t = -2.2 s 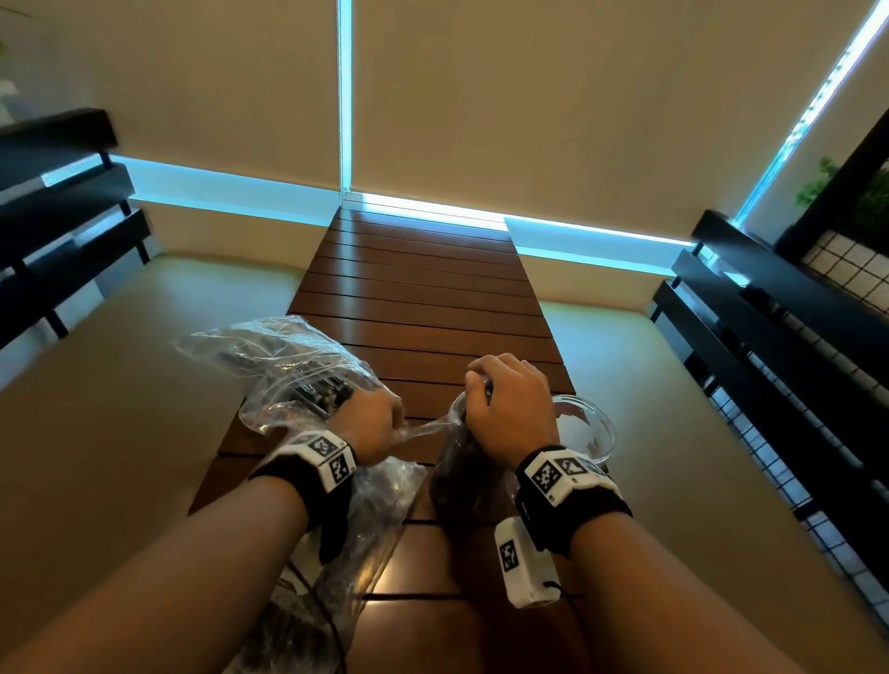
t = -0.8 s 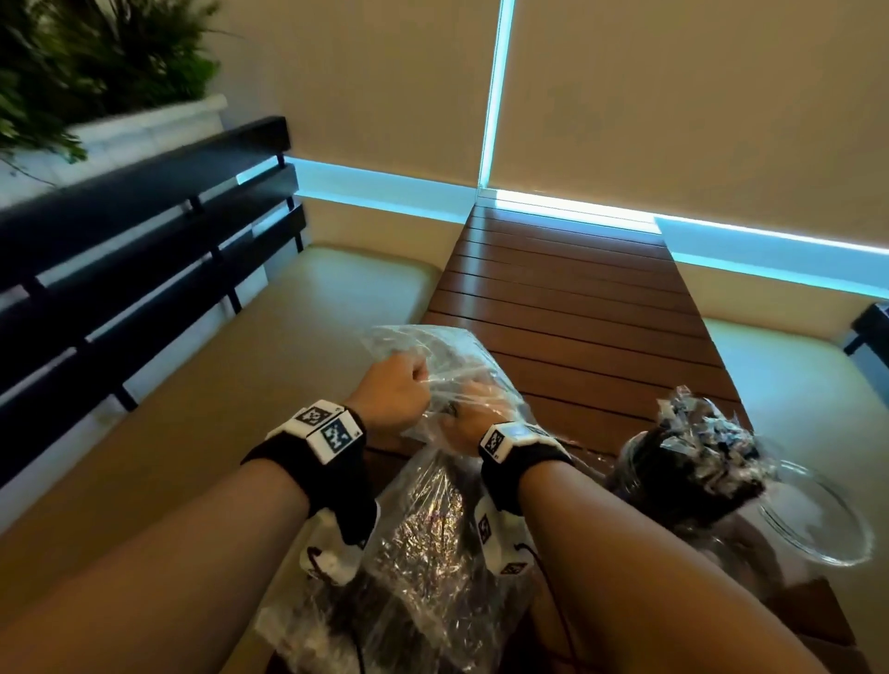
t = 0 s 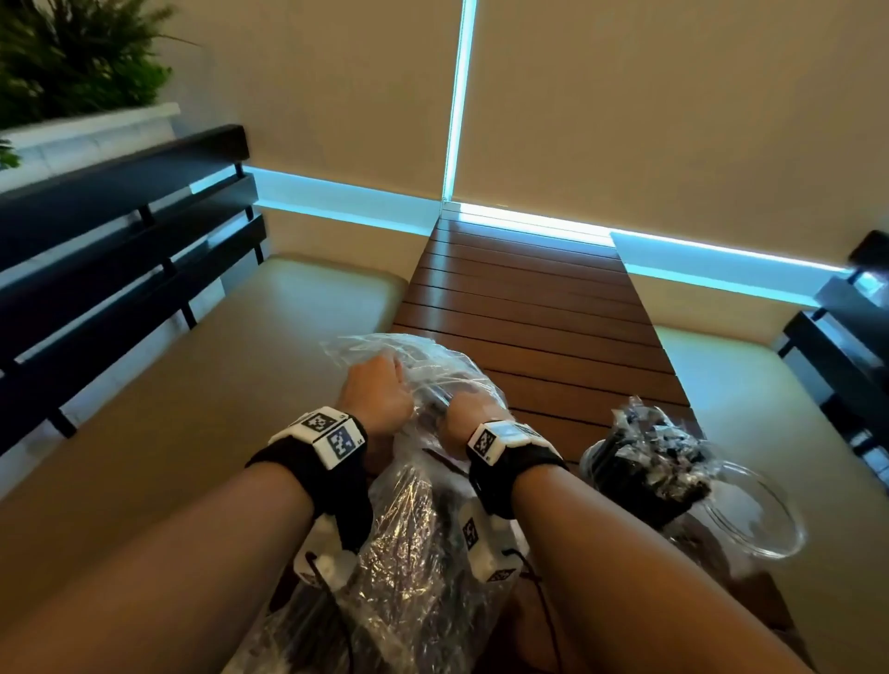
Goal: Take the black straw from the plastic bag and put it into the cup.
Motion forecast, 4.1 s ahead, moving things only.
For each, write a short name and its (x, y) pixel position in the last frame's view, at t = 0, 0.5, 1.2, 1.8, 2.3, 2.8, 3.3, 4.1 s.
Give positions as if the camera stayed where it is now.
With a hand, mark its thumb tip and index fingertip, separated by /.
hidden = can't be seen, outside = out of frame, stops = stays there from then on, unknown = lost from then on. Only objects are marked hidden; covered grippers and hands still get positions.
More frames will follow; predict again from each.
clear plastic bag: (424, 372) (435, 386) (444, 400) stops
bunch of wrapped black straws: hidden (514, 402) (615, 299) (646, 183) (623, 279) (613, 341) (650, 396) hidden
left hand: (402, 385)/(403, 382) (424, 390)/(420, 381) (648, 238)/(632, 297) (810, 88)/(746, 144) (708, 219)/(663, 269) (656, 270)/(638, 315) (705, 381)/(678, 422) (731, 390)/(729, 378)
right hand: (446, 419)/(451, 416) (540, 428)/(560, 426) (624, 375)/(660, 387) (562, 411)/(608, 399) (628, 462)/(664, 331) (593, 491)/(632, 413) (601, 468)/(631, 410) (601, 478)/(635, 421)

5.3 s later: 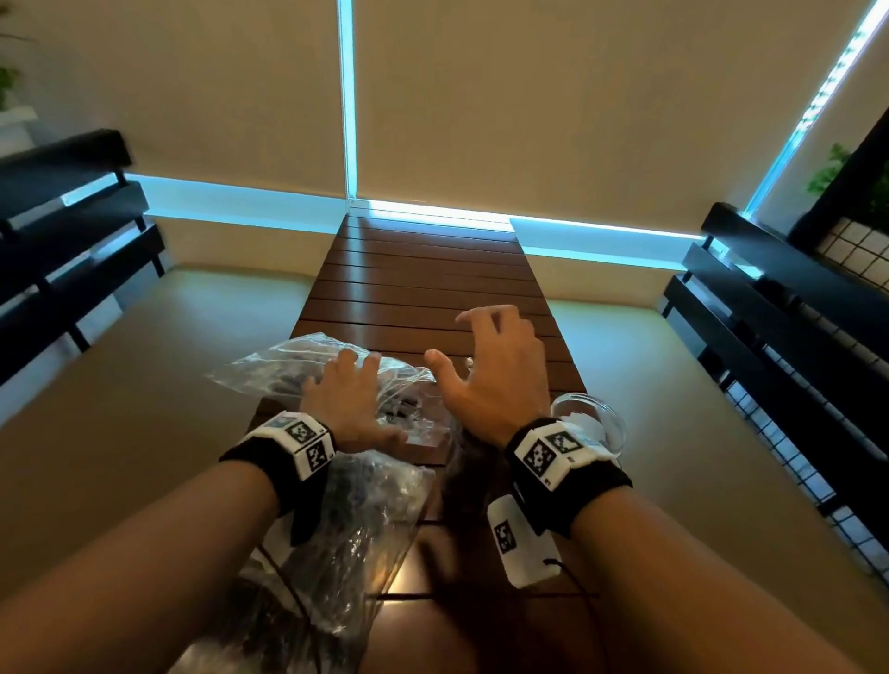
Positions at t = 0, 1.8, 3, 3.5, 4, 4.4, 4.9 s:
clear plastic bag: (313, 372) (311, 387) (329, 379) (342, 391) (306, 376) stops
bunch of wrapped black straws: hidden hidden (350, 385) (464, 283) (420, 306) (442, 324) (437, 323)
left hand: (407, 432)/(373, 357) (302, 384)/(289, 405) (313, 373)/(318, 377) (342, 398)/(321, 396) (432, 222)/(433, 257) (476, 246)/(467, 292) (438, 244)/(440, 276)
right hand: (428, 352)/(454, 325) (320, 442)/(330, 434) (367, 397)/(375, 397) (488, 310)/(520, 312) (444, 375)/(460, 364) (447, 429)/(489, 349) (452, 407)/(487, 354)

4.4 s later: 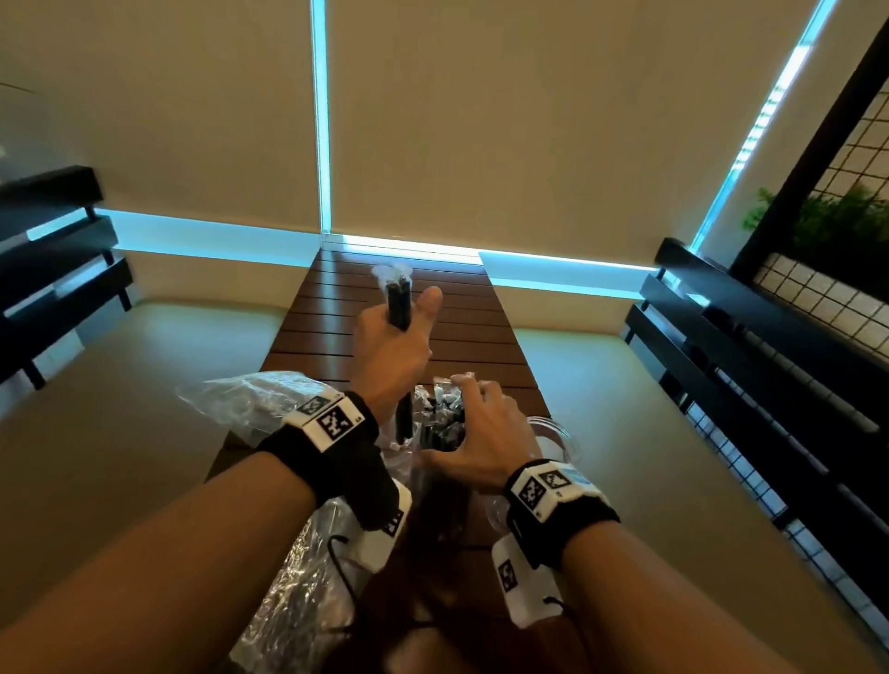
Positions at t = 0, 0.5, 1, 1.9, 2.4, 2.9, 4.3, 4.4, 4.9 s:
clear plastic bag: (261, 403) (261, 403) (261, 403) (261, 403) (261, 403) (263, 412) (284, 400) (280, 404) (316, 401)
bunch of wrapped black straws: (401, 354) (400, 353) (412, 371) hidden hidden hidden hidden hidden hidden
bunch of wrapped black straws: hidden hidden hidden hidden hidden hidden (305, 419) (305, 404) (377, 354)
left hand: (431, 284)/(424, 325) (399, 282)/(402, 310) (430, 312)/(426, 345) (491, 386)/(467, 370) (465, 373)/(442, 348) (332, 437)/(334, 420) (287, 388)/(292, 399) (282, 379)/(289, 389) (247, 397)/(277, 386)
right hand: (410, 454)/(450, 377) (415, 433)/(448, 382) (429, 453)/(442, 386) (419, 451)/(462, 370) (410, 455)/(464, 371) (372, 429)/(369, 434) (317, 434)/(310, 427) (326, 424)/(325, 416) (416, 370)/(432, 360)

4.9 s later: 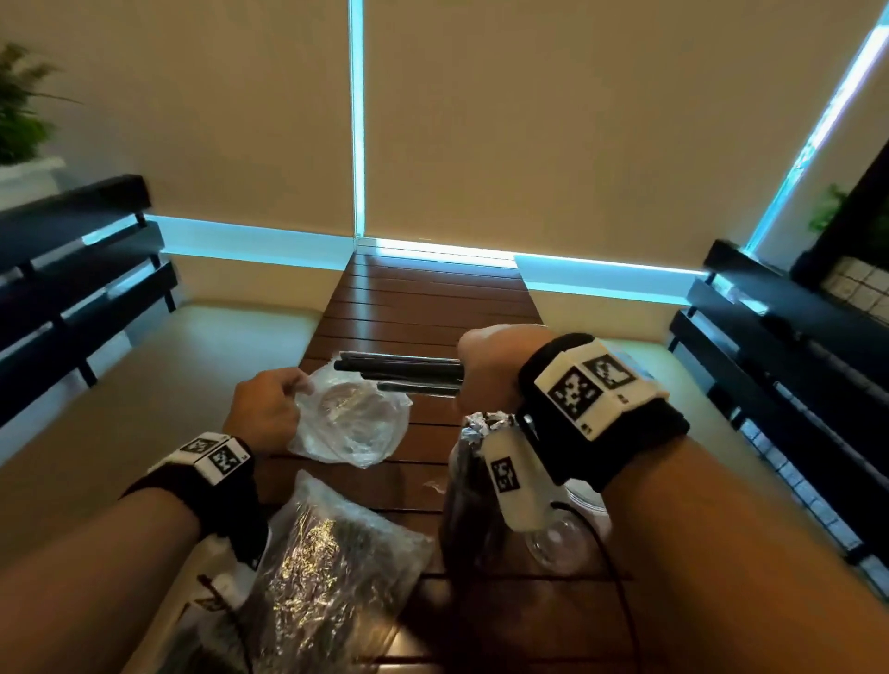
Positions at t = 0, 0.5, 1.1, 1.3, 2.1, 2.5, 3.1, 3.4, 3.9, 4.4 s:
clear plastic bag: (350, 417) (362, 432) stops
bunch of wrapped black straws: (417, 372) (417, 321) (433, 265) (445, 297) (405, 371) (460, 371) (441, 367) (443, 367) (446, 377) (462, 375)
left hand: (281, 410)/(312, 399) (397, 359)/(421, 332) (500, 201)/(464, 222) (512, 269)/(477, 286) (455, 321)/(434, 339) (505, 329)/(484, 349) (463, 305)/(452, 318) (467, 307)/(455, 319) (474, 318)/(464, 334) (489, 326)/(480, 345)
right hand: (458, 391)/(476, 381) (436, 383)/(451, 373) (404, 415)/(441, 397) (433, 418)/(426, 405) (472, 468)/(506, 353) (445, 471)/(492, 404) (486, 459)/(492, 406) (447, 467)/(488, 405) (448, 460)/(492, 407) (475, 462)/(493, 407)

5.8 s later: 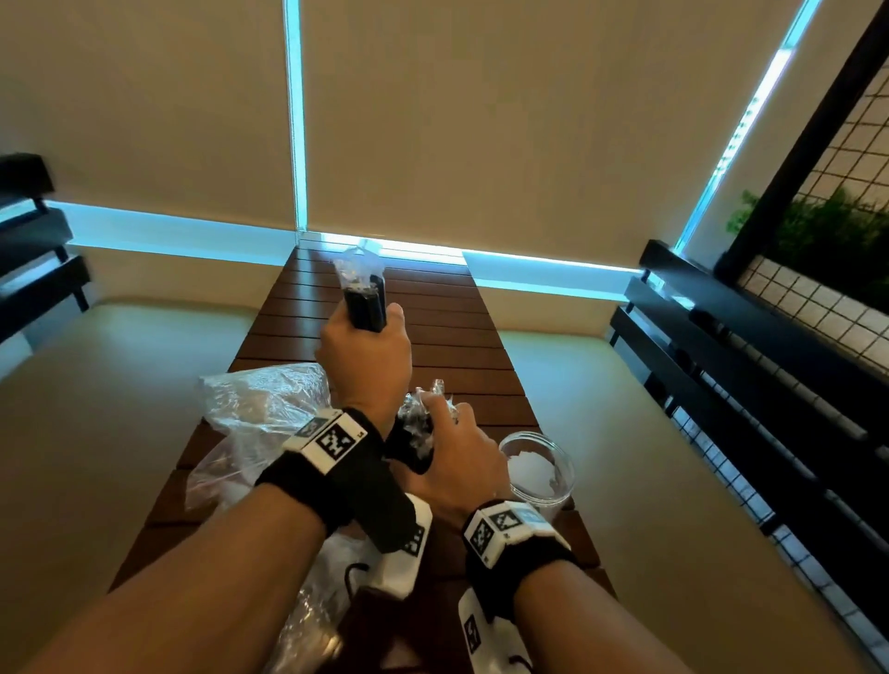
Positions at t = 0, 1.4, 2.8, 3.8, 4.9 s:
full zip bag of black straws: (320, 605) (320, 605) (320, 605) outside hidden
bunch of wrapped black straws: (378, 354) (407, 426) hidden hidden hidden
left hand: (399, 292)/(391, 300) (462, 344)/(421, 383) (469, 407)/(423, 363) (189, 616)/(155, 606) (193, 186)/outside
right hand: (382, 461)/(415, 397) (379, 470)/(416, 405) (383, 466)/(429, 376) (256, 645)/(258, 585) (275, 475)/(301, 408)

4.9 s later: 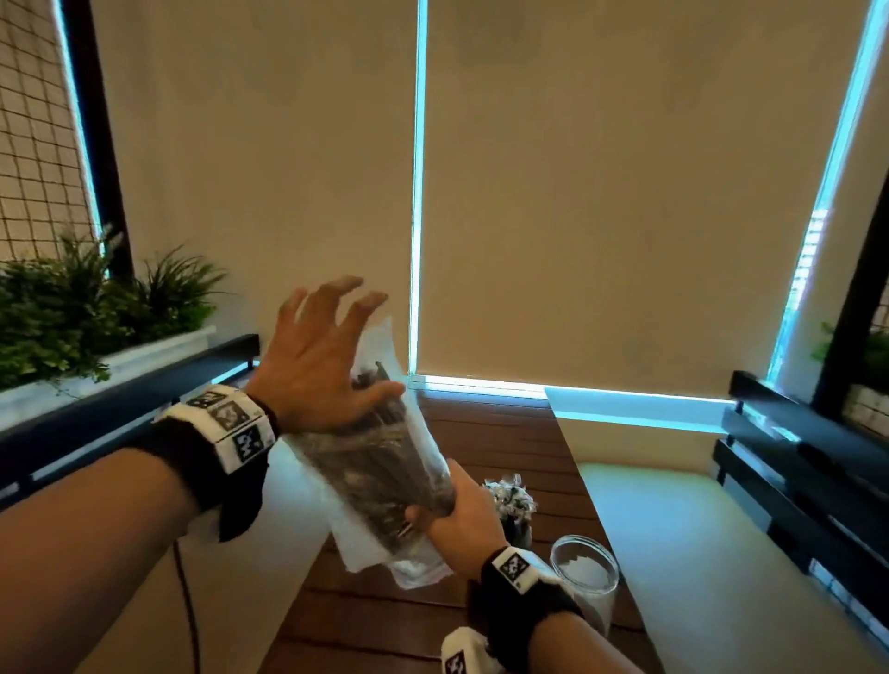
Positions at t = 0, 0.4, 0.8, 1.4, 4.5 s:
full zip bag of black straws: (368, 459) (361, 500) (347, 630) (390, 618) (428, 638)
left hand: (402, 388)/(384, 304) (347, 395)/(351, 403) (391, 474)/(370, 484) (399, 536)/(390, 536) outside/(424, 590)
right hand: (406, 514)/(419, 482) (424, 538)/(449, 497) (376, 470)/(376, 490) (384, 551)/(385, 554) (463, 634)/(471, 628)

